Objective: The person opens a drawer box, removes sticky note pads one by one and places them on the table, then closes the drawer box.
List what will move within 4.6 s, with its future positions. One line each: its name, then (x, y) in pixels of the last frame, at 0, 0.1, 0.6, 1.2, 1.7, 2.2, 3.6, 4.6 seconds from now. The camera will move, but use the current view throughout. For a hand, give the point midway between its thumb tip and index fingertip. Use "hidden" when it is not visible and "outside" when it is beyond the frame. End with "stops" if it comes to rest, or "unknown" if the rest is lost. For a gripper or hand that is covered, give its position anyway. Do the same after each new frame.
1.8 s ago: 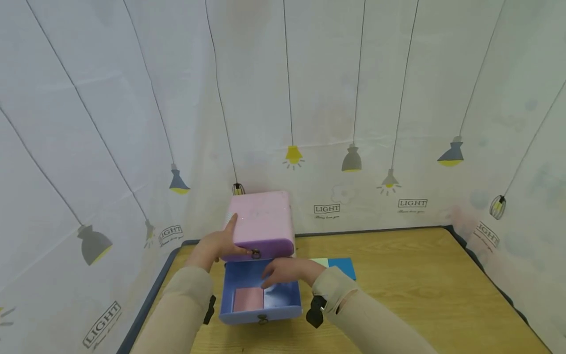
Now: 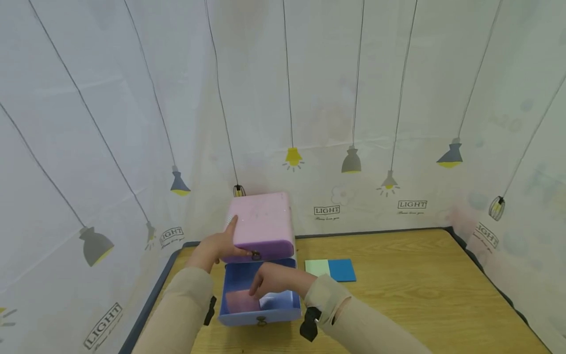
pink sticky note pad: (242, 303) (243, 302) (257, 291) (286, 278) (312, 276) (342, 279) (369, 278) (366, 269)
right hand: (255, 291) (256, 289) (264, 276) (288, 265) (315, 261) (340, 268) (370, 274) (368, 268)

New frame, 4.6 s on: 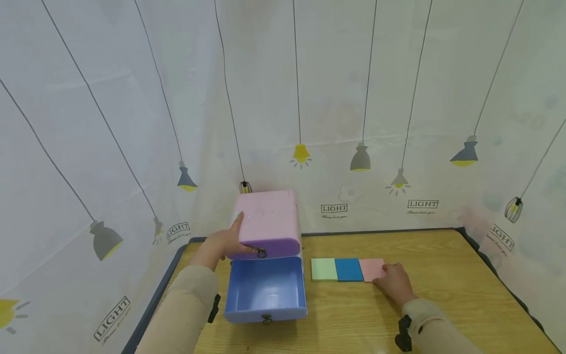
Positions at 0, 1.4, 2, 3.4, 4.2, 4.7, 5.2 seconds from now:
blue plastic drawer: (266, 295) (266, 295) (266, 295) (266, 294) (264, 278) (265, 269) (266, 265)
right hand: (375, 269) (356, 263) (324, 274) (298, 298) (297, 269) (298, 255) (299, 249)

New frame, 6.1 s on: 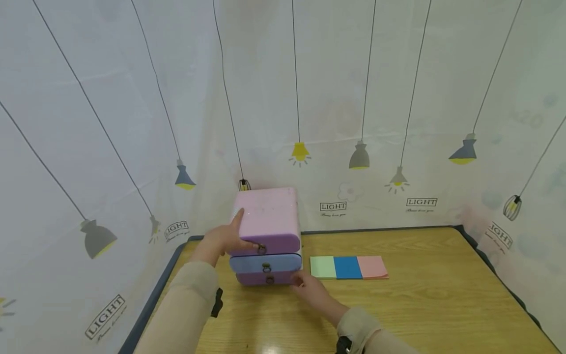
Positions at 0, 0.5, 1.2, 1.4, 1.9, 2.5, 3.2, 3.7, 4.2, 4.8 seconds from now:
purple plastic drawer: (269, 279) (269, 279) (269, 279) (269, 279) (269, 278) (268, 282) (267, 294) (266, 301) (266, 308) (266, 309)
right hand: (291, 276) (283, 270) (279, 281) (276, 285) (272, 285) (271, 290) (275, 311) (273, 318) (270, 334) (269, 333)

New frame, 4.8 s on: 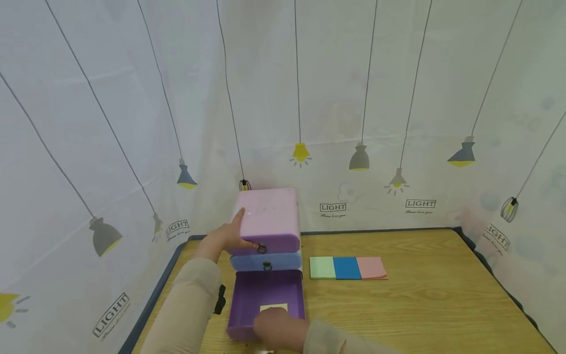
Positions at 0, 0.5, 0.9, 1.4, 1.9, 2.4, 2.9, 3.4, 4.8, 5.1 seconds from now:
yellow sticky note pad: (274, 309) (274, 309) (274, 309) (274, 309) (274, 313) (275, 318) (282, 316) (300, 306) (359, 302) (368, 301)
right hand: (269, 331) (264, 309) (268, 298) (275, 298) (275, 296) (275, 297) (278, 299) (293, 286) (354, 293) (362, 299)

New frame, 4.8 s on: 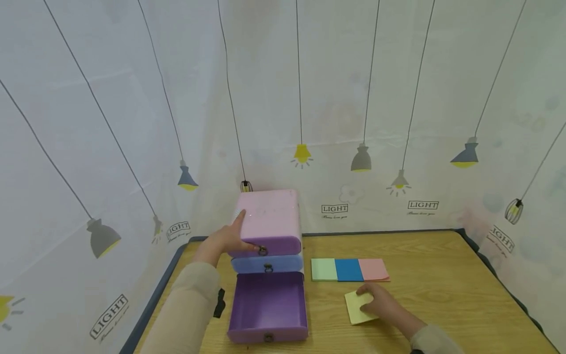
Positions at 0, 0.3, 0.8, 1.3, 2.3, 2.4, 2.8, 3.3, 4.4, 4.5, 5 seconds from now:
yellow sticky note pad: (362, 307) (370, 305) (384, 300) (399, 296) (401, 280) (401, 279) (400, 274) stops
right hand: (356, 295) (364, 302) (379, 297) (393, 295) (396, 280) (395, 278) (395, 273) (393, 270) (385, 269) (381, 270) (354, 277)

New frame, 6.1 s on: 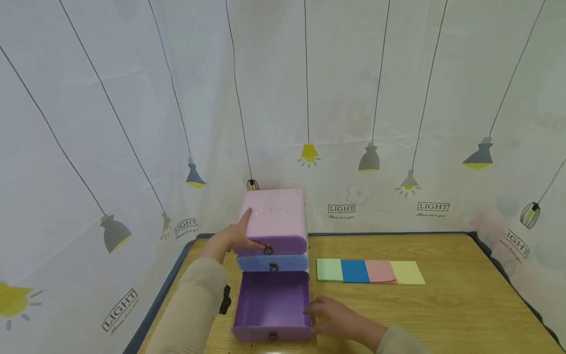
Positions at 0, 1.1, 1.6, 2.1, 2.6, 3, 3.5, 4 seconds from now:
purple plastic drawer: (272, 307) (272, 301) (272, 296) (272, 292) (273, 287) (274, 283) stops
right hand: (306, 316) (304, 307) (302, 296) (306, 279) (307, 271) (309, 266) stops

